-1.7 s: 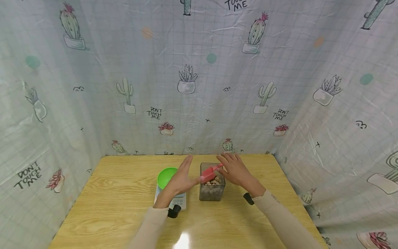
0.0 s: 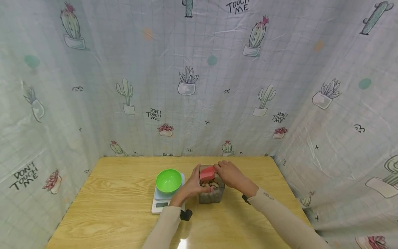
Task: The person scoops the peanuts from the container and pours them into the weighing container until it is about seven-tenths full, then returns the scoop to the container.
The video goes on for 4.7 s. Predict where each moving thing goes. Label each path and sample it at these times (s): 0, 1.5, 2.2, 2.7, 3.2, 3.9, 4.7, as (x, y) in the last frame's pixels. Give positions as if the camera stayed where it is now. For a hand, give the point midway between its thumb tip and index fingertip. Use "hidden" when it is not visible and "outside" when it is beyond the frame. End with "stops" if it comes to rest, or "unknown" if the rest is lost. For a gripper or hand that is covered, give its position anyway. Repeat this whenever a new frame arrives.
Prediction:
red plastic scoop: (208, 173) (214, 172) (210, 177) (209, 179) (209, 177) (213, 171) (219, 166)
right hand: (216, 171) (216, 168) (214, 174) (212, 180) (214, 176) (220, 172) (226, 167)

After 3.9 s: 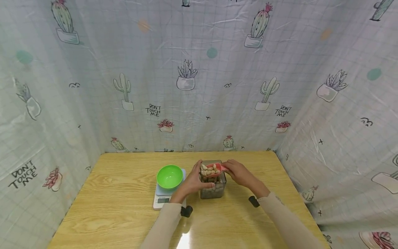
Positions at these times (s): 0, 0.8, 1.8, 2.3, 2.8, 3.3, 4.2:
red plastic scoop: (213, 169) (219, 164) (203, 156) (189, 161) (181, 169) (179, 171) (184, 160)
left hand: (207, 172) (206, 172) (179, 165) (166, 172) (164, 179) (165, 179) (164, 174)
right hand: (221, 169) (227, 165) (211, 157) (197, 161) (188, 168) (184, 167) (190, 159)

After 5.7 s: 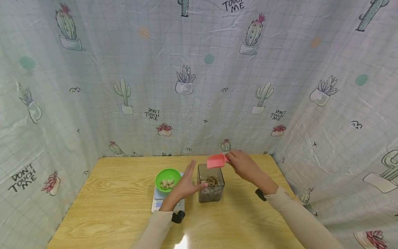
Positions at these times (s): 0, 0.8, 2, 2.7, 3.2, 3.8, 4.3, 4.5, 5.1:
red plastic scoop: (217, 160) (215, 169) (213, 175) (213, 175) (213, 176) (210, 178) stops
right hand: (225, 162) (221, 166) (216, 170) (216, 170) (214, 172) (212, 176) stops

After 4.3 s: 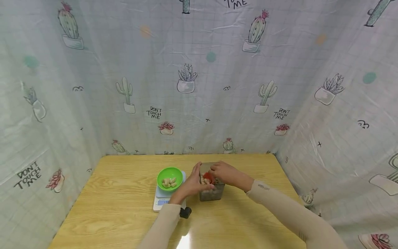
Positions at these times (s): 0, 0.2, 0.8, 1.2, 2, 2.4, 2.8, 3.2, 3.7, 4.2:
red plastic scoop: (209, 178) (209, 178) (208, 177) (209, 176) (213, 172) (215, 169) (217, 164) (214, 157) (202, 152) (189, 160)
left hand: (206, 173) (206, 174) (206, 174) (205, 174) (205, 174) (205, 174) (203, 172) (196, 167) (178, 165) (165, 172)
right hand: (212, 176) (213, 179) (212, 176) (213, 175) (219, 172) (223, 170) (225, 165) (222, 159) (210, 154) (196, 160)

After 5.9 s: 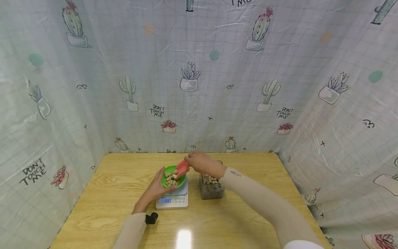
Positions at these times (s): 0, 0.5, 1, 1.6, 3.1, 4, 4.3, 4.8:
red plastic scoop: (182, 169) (183, 166) (190, 163) (210, 157) (218, 169) (212, 174) stops
left hand: (169, 177) (168, 177) (165, 172) (180, 166) (208, 171) stops
right hand: (187, 164) (188, 161) (197, 160) (218, 157) (222, 165) (215, 170) (214, 172) (215, 176)

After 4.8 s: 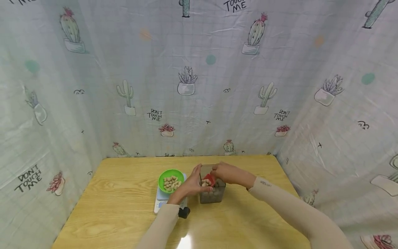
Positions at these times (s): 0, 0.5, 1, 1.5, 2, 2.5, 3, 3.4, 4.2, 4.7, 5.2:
red plastic scoop: (209, 180) (209, 181) (211, 177) (214, 174) (218, 168) (221, 162) (217, 156) (209, 155) (192, 162) (184, 170) (183, 172)
right hand: (213, 179) (214, 180) (217, 175) (221, 173) (225, 169) (229, 163) (226, 157) (217, 157) (199, 162) (191, 168) (189, 171)

